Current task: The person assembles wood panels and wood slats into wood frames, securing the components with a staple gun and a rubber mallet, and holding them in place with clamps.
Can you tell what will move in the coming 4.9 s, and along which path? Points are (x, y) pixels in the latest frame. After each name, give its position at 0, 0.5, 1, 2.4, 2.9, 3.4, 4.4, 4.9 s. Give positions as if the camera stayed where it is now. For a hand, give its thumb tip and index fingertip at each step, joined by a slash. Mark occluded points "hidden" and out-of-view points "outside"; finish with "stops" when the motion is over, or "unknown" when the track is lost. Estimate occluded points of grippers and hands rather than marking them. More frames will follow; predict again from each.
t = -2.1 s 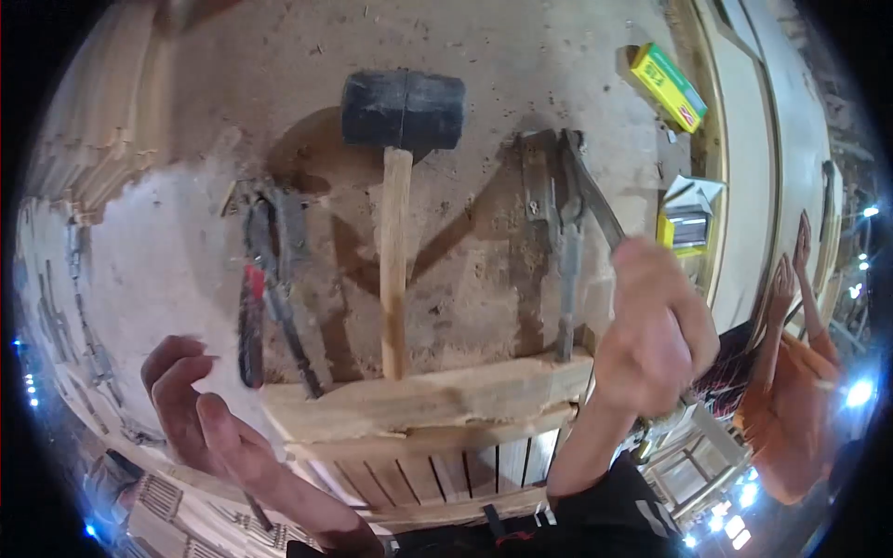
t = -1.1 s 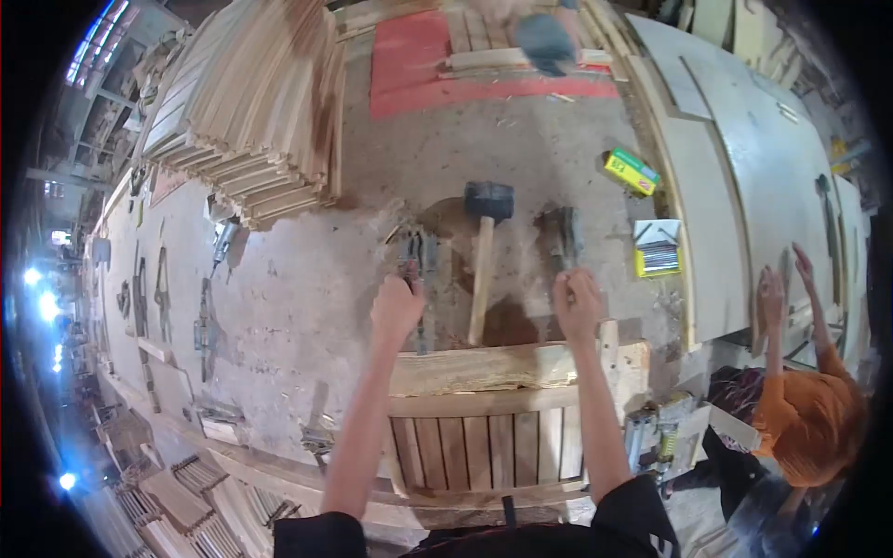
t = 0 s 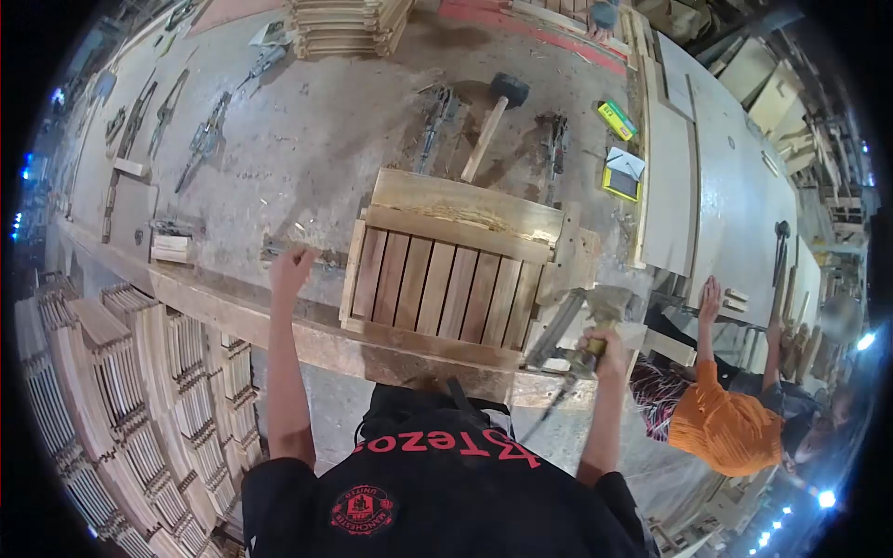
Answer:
pneumatic staple gun: (579, 328) (561, 301) (558, 313) hidden hidden (585, 323) stops
worn metal toggle clamp: (297, 254) (296, 253) (293, 251) (288, 253) (290, 256) (293, 258) (294, 269) (264, 249)
left hand: (313, 253)/(307, 261) (299, 236)/(298, 240) (294, 234)/(293, 236) (300, 236)/(297, 240) (297, 236)/(296, 240) (294, 234)/(290, 238) (287, 246)/(288, 253) (239, 245)/(215, 244)
right hand: (594, 331)/(593, 327) (558, 286)/(555, 295) (568, 297)/(561, 307) (588, 150)/(556, 161) (571, 147)/(565, 154) unknown

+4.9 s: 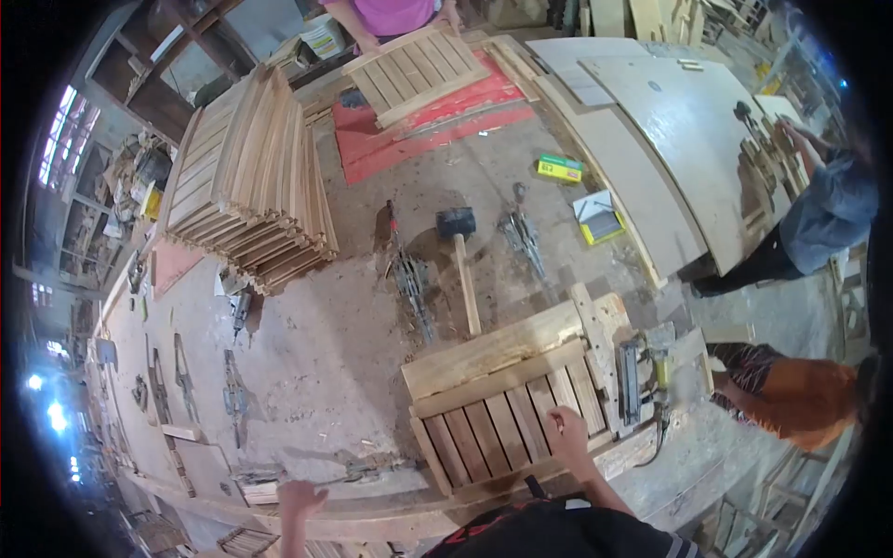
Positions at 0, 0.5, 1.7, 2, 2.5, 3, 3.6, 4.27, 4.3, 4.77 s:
slatted wooden panel: (505, 425) (515, 428) (521, 529) outside hidden hidden hidden hidden hidden hidden
left hand: (330, 491)/(309, 497) (440, 477)/(433, 481) outside outside unknown
right hand: (547, 417)/(550, 408) (499, 385)/(512, 350) (508, 493)/(497, 479) (457, 551)/(443, 545) outside unknown

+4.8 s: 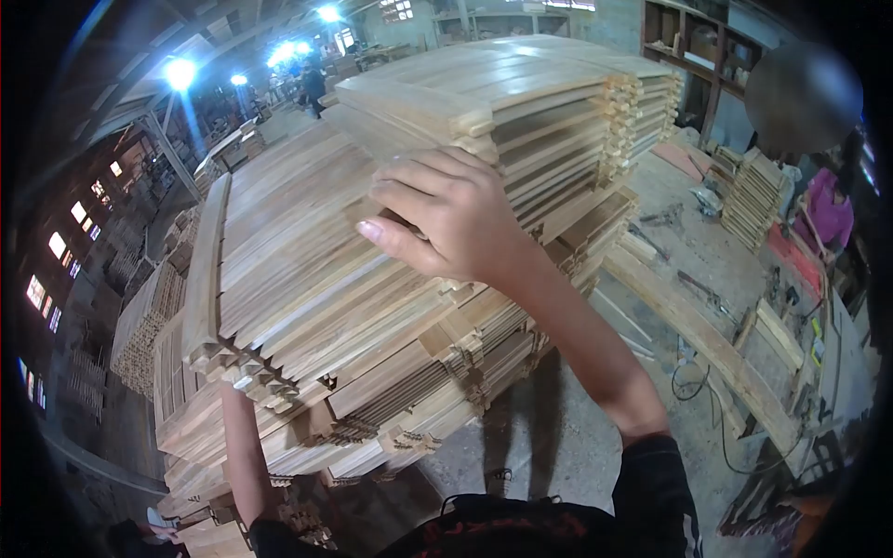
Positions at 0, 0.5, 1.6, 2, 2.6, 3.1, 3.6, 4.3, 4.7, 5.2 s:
slatted wooden panel: (300, 237) (356, 214) (523, 160) hidden hidden hidden hidden hidden hidden hidden
left hand: (196, 297)/(215, 277) (211, 311)/(227, 288) outside (765, 279)/(764, 291) (773, 198)/(775, 207) (769, 182)/(769, 191) (766, 187)/(764, 191) (784, 315)/(780, 316) (750, 290)/(747, 295) (722, 234)/(714, 223)
right hand: (367, 225)/(393, 206) (382, 235)/(411, 220) (665, 482)/(667, 481) (751, 411)/(746, 415) (794, 391)/(791, 393) (793, 350)/(790, 353) (791, 354)/(788, 357) (806, 256)/(802, 258) (774, 333)/(771, 335) (756, 266)/(761, 268)

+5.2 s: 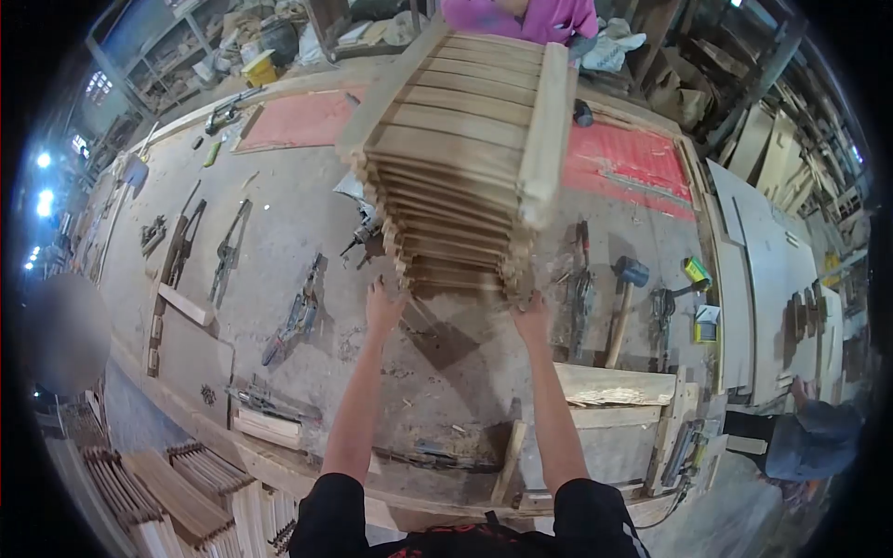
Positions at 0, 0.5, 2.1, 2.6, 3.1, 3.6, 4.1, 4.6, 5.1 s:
stack of slatted wooden panels: (460, 167) (468, 238) (465, 268) stops
metal toggle clamp with red handle: (580, 290) (580, 290) (580, 290) (580, 290) (580, 290) (580, 290) (580, 290) (551, 289) (574, 303)
worn metal toggle clamp: (426, 456) (426, 456) (426, 456) (426, 456) (426, 456) (502, 474) (546, 456) hidden hidden
left hand: (402, 293)/(378, 274) (406, 392)/(399, 376) (547, 443)/(530, 439) (524, 478)/(516, 472) (361, 427)/(365, 427) (476, 478)/(463, 492) (592, 418)/(583, 421) (596, 208)/(588, 220) (598, 302)/(599, 317)
right hand: (512, 309)/(533, 294) (513, 394)/(527, 372) (608, 505)/(613, 491) (609, 500)/(616, 491) (606, 502)/(615, 489) (610, 501)/(619, 490) (661, 429)/(667, 425) (694, 303)/(698, 315) (684, 324)/(682, 334)

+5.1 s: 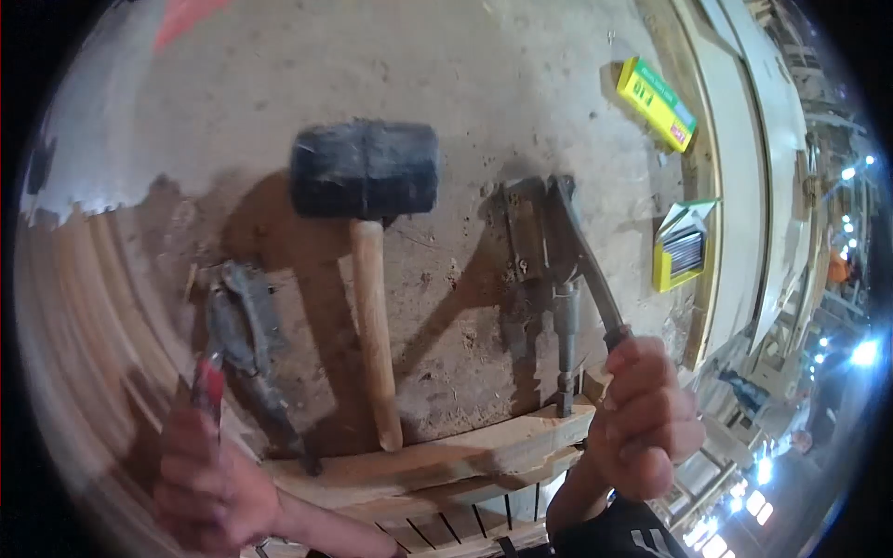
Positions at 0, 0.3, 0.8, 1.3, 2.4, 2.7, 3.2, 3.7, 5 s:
pneumatic staple gun: (631, 460) (631, 460) (621, 465) (623, 487) outside outside outside (575, 525) (580, 526)
black rubber mallet with wooden handle: (368, 244) (368, 244) (368, 244) (368, 244) (368, 244) (368, 244) (368, 244) (368, 244) (374, 321)
metal toggle clamp with dark handle: (569, 258) (558, 264) (559, 281) stops
metal toggle clamp with red handle: (234, 342) (243, 340) (256, 343) stops
left hand: (166, 506)/(208, 514) (227, 492)/(263, 491) outside outside outside outside outside outside outside
right hand: (610, 442)/(603, 428) (593, 424)/(589, 426) (643, 485)/(661, 466) (649, 495)/(651, 485) outside outside outside (594, 524)/(589, 517) (354, 424)/(376, 419)

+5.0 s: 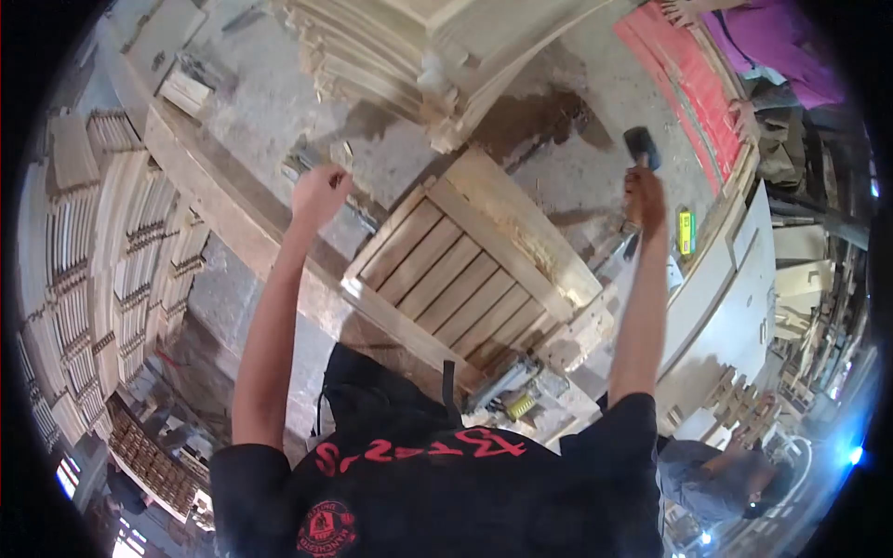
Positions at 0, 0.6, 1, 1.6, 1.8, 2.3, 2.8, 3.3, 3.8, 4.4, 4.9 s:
black rubber mallet with wooden handle: (640, 167) (626, 252) (626, 254) (626, 257) (654, 211) (623, 155) (614, 159) stops
metal toggle clamp with dark handle: (634, 224) (634, 224) (634, 224) (634, 224) (634, 224) (634, 224) (637, 219) (644, 221) (648, 208) (662, 215) (662, 215)
worn metal toggle clamp: (324, 181) (323, 190) (323, 192) (323, 191) (323, 189) (324, 188) (342, 174) (352, 176) (351, 174) (336, 177) (342, 174)
right hand: (636, 170)/(628, 176) (636, 251)/(631, 249) (815, 224)/(808, 216) (606, 298)/(610, 292) (625, 252)/(627, 247) (603, 170)/(610, 179) (629, 234)/(629, 245) (634, 231)/(628, 240) (643, 237)/(630, 239) (810, 172)/(806, 177) (587, 129)/(574, 124)

